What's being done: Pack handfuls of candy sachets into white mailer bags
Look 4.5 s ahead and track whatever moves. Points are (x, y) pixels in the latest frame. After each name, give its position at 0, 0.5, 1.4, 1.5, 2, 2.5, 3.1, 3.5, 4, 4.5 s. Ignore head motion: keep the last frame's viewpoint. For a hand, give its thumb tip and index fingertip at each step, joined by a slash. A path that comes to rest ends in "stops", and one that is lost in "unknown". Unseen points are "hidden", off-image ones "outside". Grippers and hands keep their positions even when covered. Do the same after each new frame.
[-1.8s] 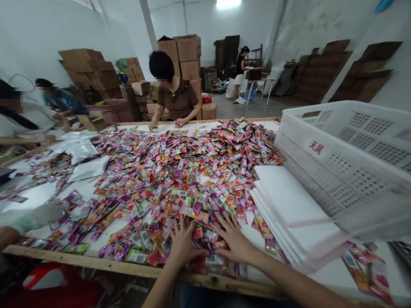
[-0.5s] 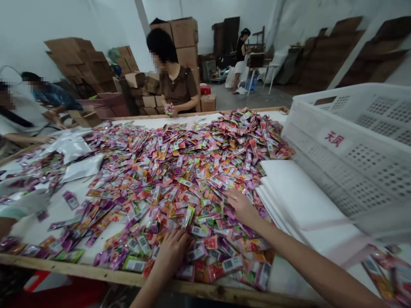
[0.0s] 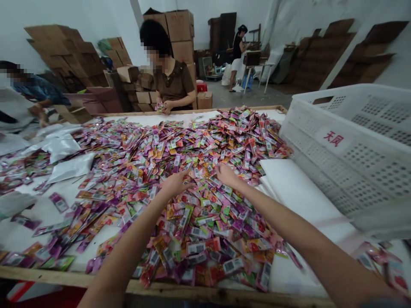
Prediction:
handful of candy sachets: hidden (227, 176) (252, 189) (241, 188) (243, 197) (273, 175) (241, 212) (242, 190) (209, 184) (222, 171)
left hand: (191, 187)/(188, 180) (176, 183)/(174, 184) (188, 208)/(188, 209) (205, 202)/(203, 202) (210, 194)/(205, 199) (208, 193)/(204, 195) (211, 206)/(210, 203) (187, 197)/(186, 196) (206, 226)/(205, 220) (211, 200)/(209, 191)
right hand: (217, 173)/(217, 176) (227, 180)/(226, 178) (241, 190)/(241, 189) (230, 191)/(234, 189) (233, 186)/(227, 190) (257, 173)/(253, 174) (244, 218)/(240, 215) (230, 196)/(232, 189) (203, 192)/(209, 187) (217, 183)/(221, 175)

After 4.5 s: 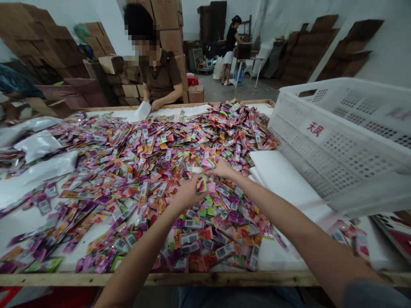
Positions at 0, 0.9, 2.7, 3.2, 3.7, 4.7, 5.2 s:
handful of candy sachets: (213, 163) (243, 172) (238, 163) (266, 174) (242, 184) (275, 206) (258, 206)
left hand: (203, 191)/(200, 183) (181, 201)/(189, 192) (205, 188)/(211, 185) (222, 181)/(216, 173) (219, 190)/(222, 184) (232, 199)/(223, 196) (236, 195)/(228, 185)
right hand: (208, 175)/(213, 167) (233, 181)/(235, 173) (235, 170)/(237, 167) (254, 183)/(262, 182) (241, 196)/(240, 184) (265, 213)/(272, 213) (255, 214)/(258, 206)

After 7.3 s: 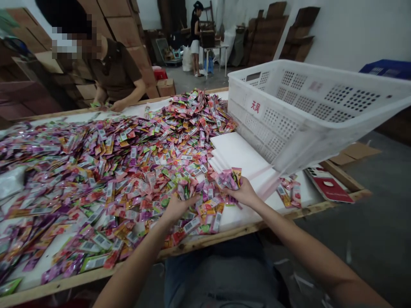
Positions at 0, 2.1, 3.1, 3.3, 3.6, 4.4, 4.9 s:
handful of candy sachets: (230, 180) (273, 200) (254, 169) (256, 167) (219, 196) (224, 189) (210, 196)
white mailer bag: (241, 157) (241, 157) (191, 185) (189, 184) (188, 182) (180, 184) (179, 180)
right hand: (223, 188)/(227, 185) (266, 203)/(252, 196) (256, 175)/(261, 159) (252, 180)/(255, 163) (221, 211)/(218, 199) (222, 199)/(218, 192) (215, 202)/(209, 186)

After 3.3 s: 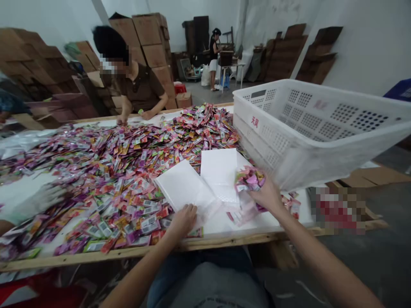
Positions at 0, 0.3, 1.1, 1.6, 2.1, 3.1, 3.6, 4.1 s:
handful of candy sachets: (249, 179) (210, 203) (216, 197) (204, 203) hidden hidden hidden hidden
white mailer bag: (186, 189) (185, 186) (175, 187) (175, 183) (180, 176) (180, 176) (182, 183) (184, 189)
white mailer bag: (220, 175) (220, 175) (220, 175) (220, 175) (220, 175) (220, 175) (220, 175) (215, 157)
left hand: (195, 215)/(197, 214) (197, 204)/(202, 203) (194, 197)/(194, 202) (194, 196)/(198, 200) (200, 199)/(203, 197) (181, 204)/(186, 206) (236, 180)/(258, 170) (237, 179)/(241, 175)
right hand: (244, 191)/(249, 175) (210, 217)/(208, 205) (213, 207)/(211, 199) (208, 209)/(205, 193) (205, 207)/(204, 206) (190, 211)/(197, 201) unknown

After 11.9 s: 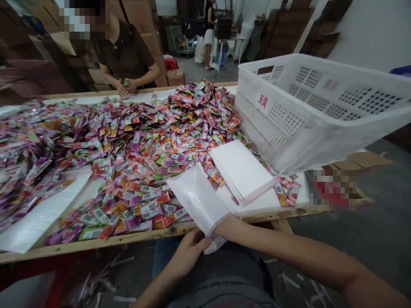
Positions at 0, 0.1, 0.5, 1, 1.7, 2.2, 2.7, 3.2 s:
white mailer bag: (198, 199) (199, 200) (203, 204) (199, 213) (191, 204) (101, 161) outside outside
left hand: (212, 240)/(217, 231) (209, 238)/(214, 227) (204, 236)/(208, 242) (176, 238)/(192, 228) (184, 214)/(185, 214) unknown

